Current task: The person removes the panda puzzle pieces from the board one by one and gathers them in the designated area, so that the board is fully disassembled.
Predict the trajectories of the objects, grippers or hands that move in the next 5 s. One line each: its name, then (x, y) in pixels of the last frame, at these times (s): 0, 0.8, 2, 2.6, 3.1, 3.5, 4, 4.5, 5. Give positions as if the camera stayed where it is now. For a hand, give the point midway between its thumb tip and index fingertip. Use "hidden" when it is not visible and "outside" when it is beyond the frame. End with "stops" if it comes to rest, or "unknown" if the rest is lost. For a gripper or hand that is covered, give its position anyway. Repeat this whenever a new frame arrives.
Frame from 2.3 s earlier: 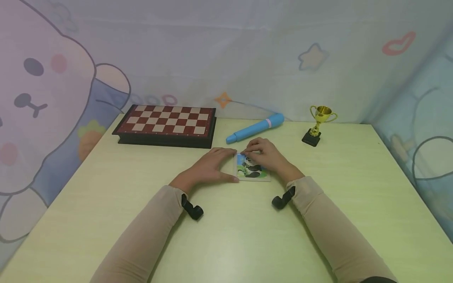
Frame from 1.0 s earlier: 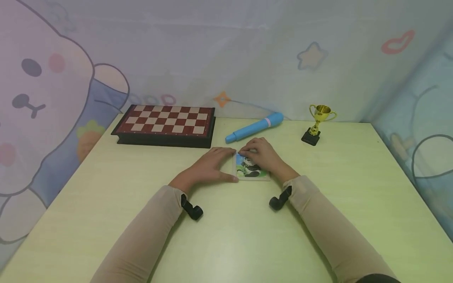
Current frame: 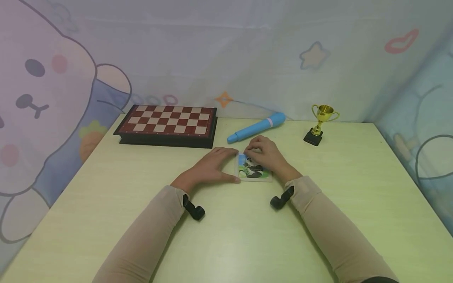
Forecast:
blue sky corner puzzle piece: (242, 158) (242, 158) (244, 154) (279, 155) stops
right hand: (243, 152) (240, 150) (242, 153) (273, 149) (272, 150) (264, 148) (240, 156) (239, 158) (242, 155)

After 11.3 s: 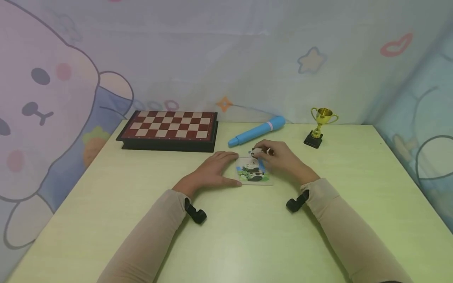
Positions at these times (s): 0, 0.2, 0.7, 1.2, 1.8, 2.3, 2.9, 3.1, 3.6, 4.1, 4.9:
panda face puzzle piece: (257, 152) (276, 151) (287, 157) stops
right hand: (252, 152) (271, 149) (286, 154) (286, 152) (268, 152) (249, 156) (252, 159) (252, 159) (253, 157) (254, 157) (255, 153)

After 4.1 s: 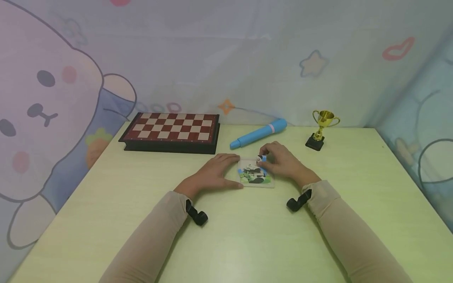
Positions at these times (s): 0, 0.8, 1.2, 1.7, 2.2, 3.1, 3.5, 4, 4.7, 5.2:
panda ear and sky corner puzzle piece: (263, 159) (263, 157) (282, 154) (308, 159) stops
right hand: (256, 159) (257, 155) (275, 151) (299, 154) (298, 156) (298, 156) (291, 150) (238, 168) stops

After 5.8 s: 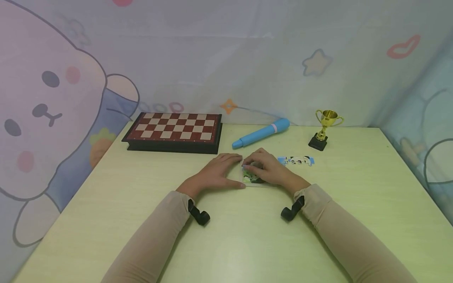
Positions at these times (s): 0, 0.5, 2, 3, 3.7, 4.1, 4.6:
sky and bamboo edge puzzle piece: (246, 167) (248, 166) (283, 169) (284, 170) (284, 168) (282, 169) hidden
right hand: (242, 165) (243, 162) (278, 166) (277, 167) (277, 165) (264, 165) (253, 168)

